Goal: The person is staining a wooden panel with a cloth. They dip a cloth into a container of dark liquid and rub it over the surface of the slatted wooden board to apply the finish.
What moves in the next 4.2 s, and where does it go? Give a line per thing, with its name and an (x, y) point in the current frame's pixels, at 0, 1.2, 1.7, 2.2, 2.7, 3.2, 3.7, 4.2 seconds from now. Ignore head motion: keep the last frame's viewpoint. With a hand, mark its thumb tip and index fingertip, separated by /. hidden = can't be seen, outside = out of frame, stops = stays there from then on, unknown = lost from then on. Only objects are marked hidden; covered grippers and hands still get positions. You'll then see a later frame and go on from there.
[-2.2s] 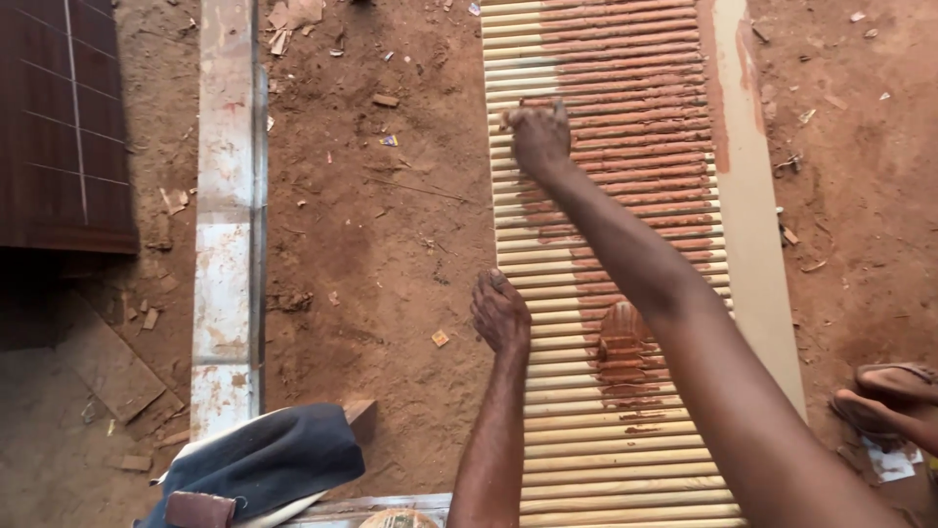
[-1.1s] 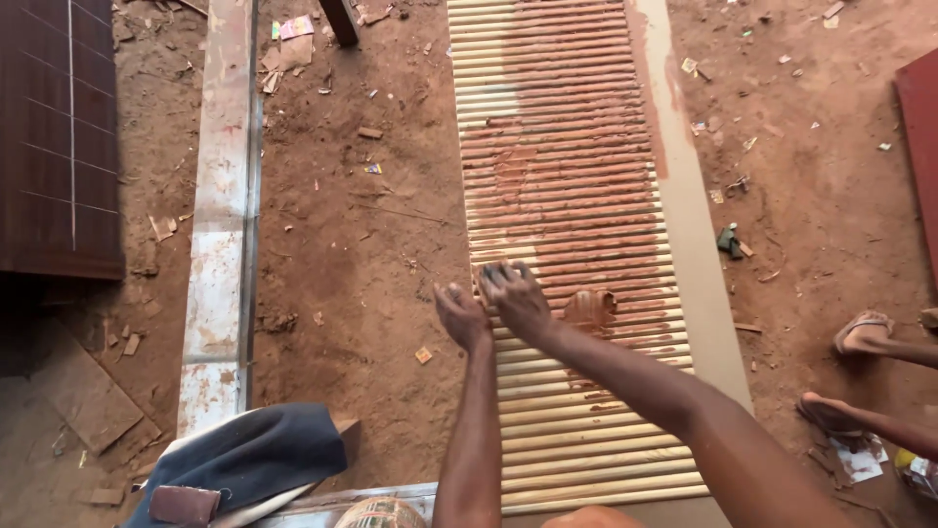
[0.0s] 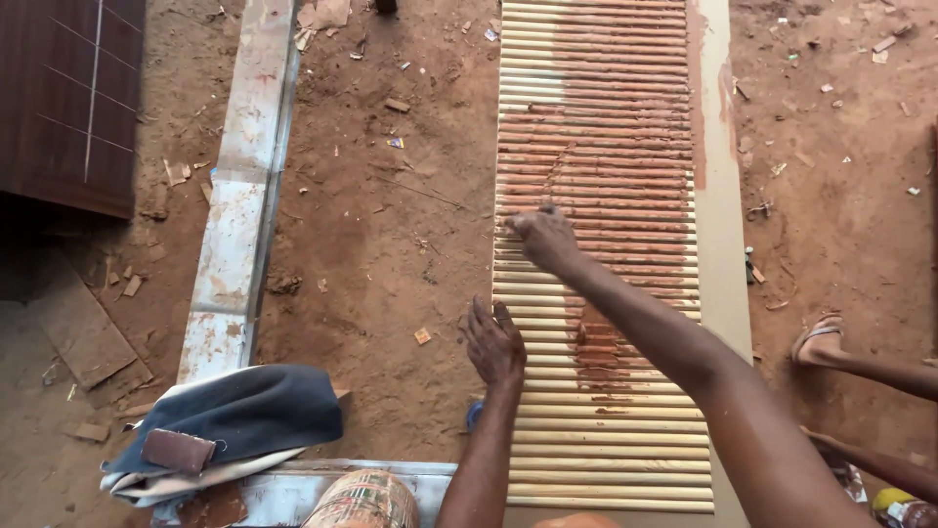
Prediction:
small flat stain-covered applicator: (520, 221) (509, 260) (545, 196) (536, 197) (536, 333) (547, 285) (558, 164) (551, 327)
left hand: (500, 302)/(474, 297) (485, 312)/(462, 302) (494, 357)/(464, 350) stops
right hand: (527, 223)/(501, 222) (512, 271)/(495, 262) (547, 203)/(537, 202) (535, 207)/(533, 205) (544, 341)/(524, 330) (558, 288)/(539, 276) (549, 176)/(555, 170) (555, 346)/(538, 327)

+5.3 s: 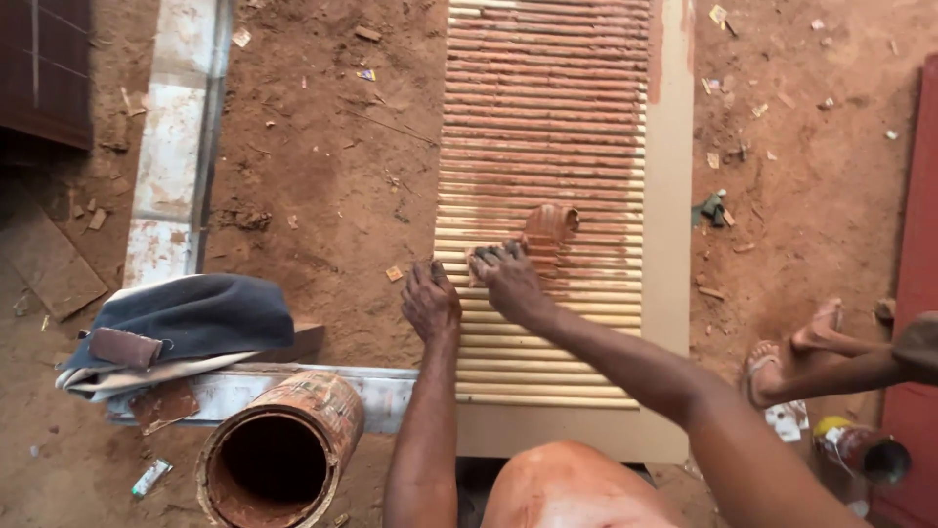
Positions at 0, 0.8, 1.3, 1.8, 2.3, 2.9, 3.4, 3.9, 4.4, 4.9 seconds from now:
small flat stain-covered applicator: (485, 257) (510, 276) (430, 232) (454, 224) (470, 189) (488, 148) (480, 315) (497, 291) (507, 288) (541, 306)
left hand: (437, 263)/(416, 263) (440, 293)/(414, 280) (441, 347)/(418, 334) (440, 346)/(420, 335) (441, 345)/(420, 333) (443, 344)/(421, 333) (439, 345)/(416, 330) (449, 351)/(409, 326) stops
right hand: (494, 267)/(477, 260) (515, 286)/(499, 273) (439, 236)/(420, 234) (463, 232)/(447, 217) (474, 205)/(460, 194) (485, 155)/(482, 157) (492, 323)/(468, 309) (505, 300)/(484, 295) (503, 292)/(499, 294) (546, 308)/(531, 306)

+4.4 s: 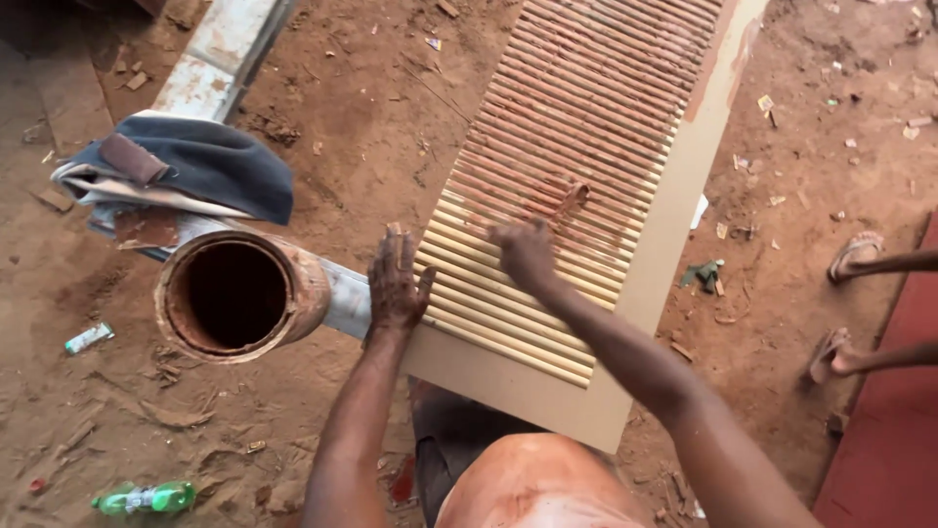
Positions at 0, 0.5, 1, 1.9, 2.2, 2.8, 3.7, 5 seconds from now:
small flat stain-covered applicator: (503, 233) (529, 257) (442, 239) (474, 224) (442, 267) (435, 250) (489, 185) (509, 266)
left hand: (435, 267)/(407, 233) (432, 266)/(406, 233) (430, 269)/(399, 233) (409, 292)/(382, 256) (416, 302)/(394, 265) (402, 300)/(375, 266) (407, 306)/(387, 274) (417, 249)/(389, 204)
right hand: (499, 234)/(494, 237) (533, 259)/(520, 255) (450, 246)/(439, 232) (478, 235)/(466, 228) (445, 272)/(433, 260) (430, 271)/(424, 244) (488, 194)/(481, 197) (511, 277)/(505, 266)

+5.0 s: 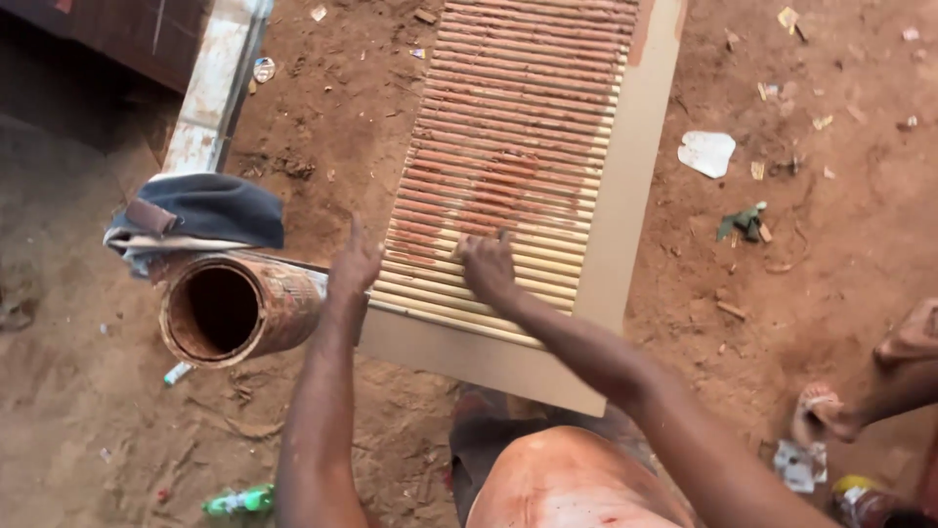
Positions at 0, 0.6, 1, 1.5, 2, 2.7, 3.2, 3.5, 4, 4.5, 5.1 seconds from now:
small flat stain-covered applicator: (469, 246) (445, 279) (471, 212) (519, 164) (532, 141) (546, 250) (548, 211) (493, 213) (463, 225) (442, 270) (497, 282)
left hand: (383, 247)/(350, 212) (410, 316)/(392, 281) (423, 277)/(403, 242) (460, 318)/(443, 284) (514, 338)/(508, 296) (486, 322)/(474, 283) (497, 333)/(483, 293) (477, 339)/(465, 296) (414, 332)/(391, 292) (409, 335)/(390, 295) (470, 339)/(436, 305)
right hand: (472, 256)/(466, 247) (446, 282)/(443, 269) (468, 219)/(468, 221) (520, 176)/(512, 174) (536, 151)/(527, 155) (553, 258)/(538, 254) (544, 210)/(550, 220) (496, 222)/(497, 216) (467, 235)/(457, 219) (452, 276)/(438, 262) (503, 288)/(492, 285)

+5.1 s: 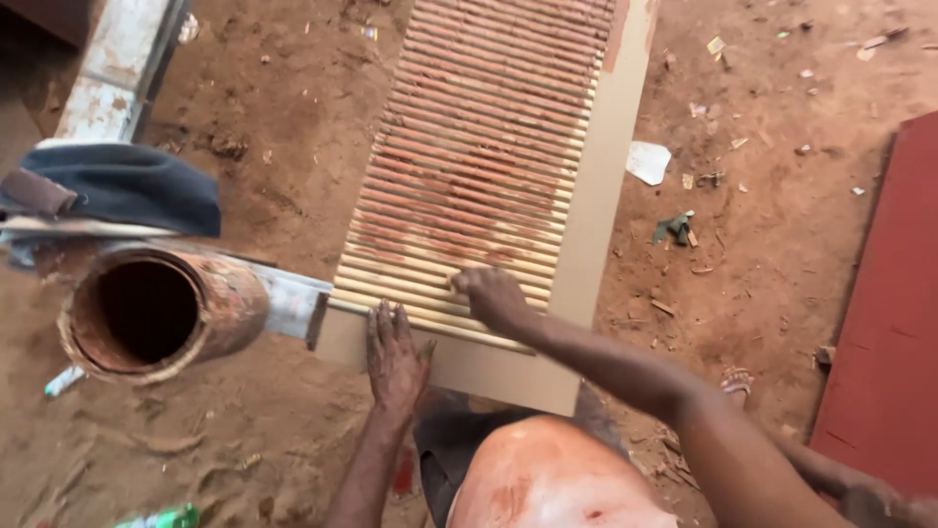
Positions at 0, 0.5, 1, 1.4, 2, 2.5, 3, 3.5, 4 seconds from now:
small flat stain-covered applicator: (463, 282) (467, 263) (399, 270) (233, 268) (207, 278) (186, 285) (429, 180) (428, 249) (396, 241)
left hand: (434, 341)/(397, 304) (463, 336)/(413, 308) (459, 328)/(411, 304) (324, 357)/(309, 350) (159, 363)/(105, 384) (185, 358)/(138, 376) (315, 353)/(271, 353) (355, 327)/(298, 308) (358, 327)/(300, 306)
right hand: (469, 288)/(458, 284) (474, 263)/(469, 259) (403, 281)/(400, 275) (257, 267)/(222, 270) (245, 274)/(255, 281) (181, 270)/(178, 286) (427, 192)/(430, 196) (429, 257)/(410, 250) (400, 241)/(394, 240)

